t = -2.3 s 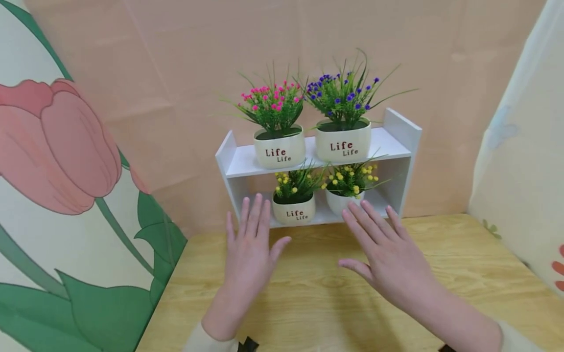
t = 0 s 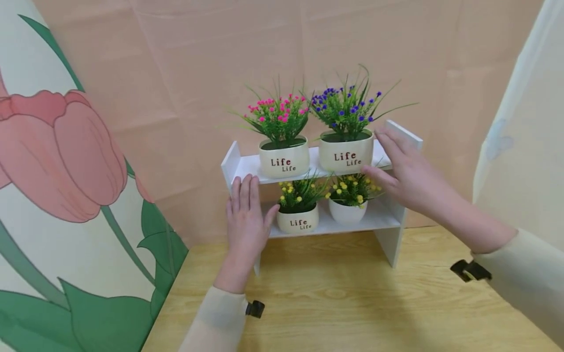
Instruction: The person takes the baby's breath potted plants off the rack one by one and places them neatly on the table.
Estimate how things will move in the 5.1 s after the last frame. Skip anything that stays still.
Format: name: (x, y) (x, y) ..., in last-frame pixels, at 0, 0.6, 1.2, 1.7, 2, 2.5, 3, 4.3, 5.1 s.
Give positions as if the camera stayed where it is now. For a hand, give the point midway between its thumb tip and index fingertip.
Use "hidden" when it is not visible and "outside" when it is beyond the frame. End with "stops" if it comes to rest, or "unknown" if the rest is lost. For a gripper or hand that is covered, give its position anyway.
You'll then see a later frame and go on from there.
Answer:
purple flower plant in cream pot: (346, 137) (345, 138) (346, 138) (346, 138) (346, 138) (353, 134) (361, 138) (391, 209) (421, 236)
right hand: (380, 148) (366, 133) (364, 134) (358, 138) (360, 136) (366, 136) (386, 141) (411, 215) (440, 240)

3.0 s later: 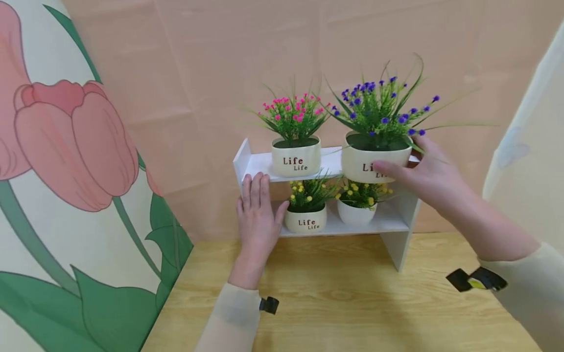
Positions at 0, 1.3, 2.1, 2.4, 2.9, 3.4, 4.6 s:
purple flower plant in cream pot: (376, 140) (403, 213) (431, 241) (433, 245) (437, 252) (443, 262) (452, 276)
right hand: (401, 144) (423, 219) (451, 245) (455, 249) (460, 254) (466, 263) (475, 277)

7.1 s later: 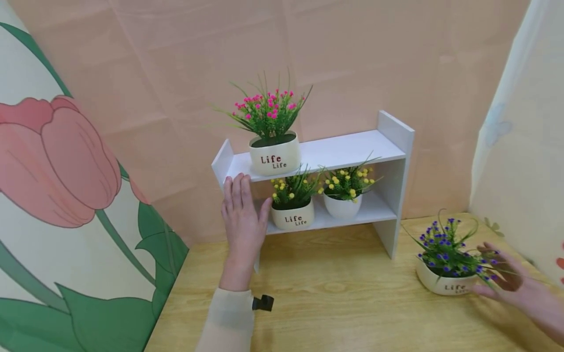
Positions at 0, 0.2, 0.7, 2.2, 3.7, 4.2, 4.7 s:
right hand: (491, 264) (500, 264) (510, 255) (436, 222) (330, 145) (321, 138) (316, 135)

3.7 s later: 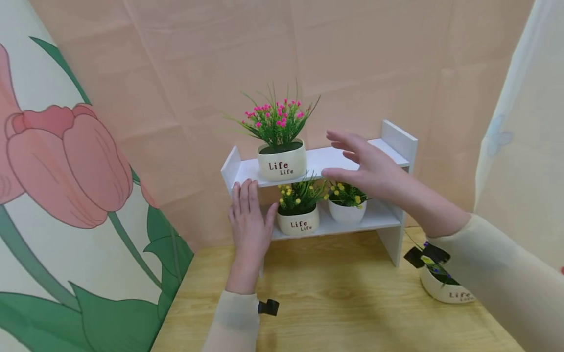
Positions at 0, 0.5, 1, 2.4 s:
right hand: (336, 151) (327, 145) (322, 142) (303, 147)

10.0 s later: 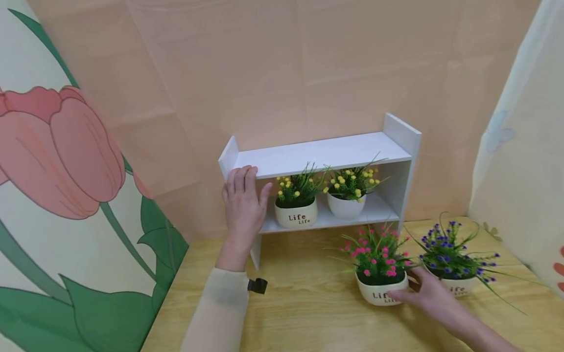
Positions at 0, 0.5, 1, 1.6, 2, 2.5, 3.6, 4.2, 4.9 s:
right hand: (407, 277) (408, 279) (408, 284) (407, 283) (415, 283) (427, 289) (451, 293) (465, 284) (457, 248)

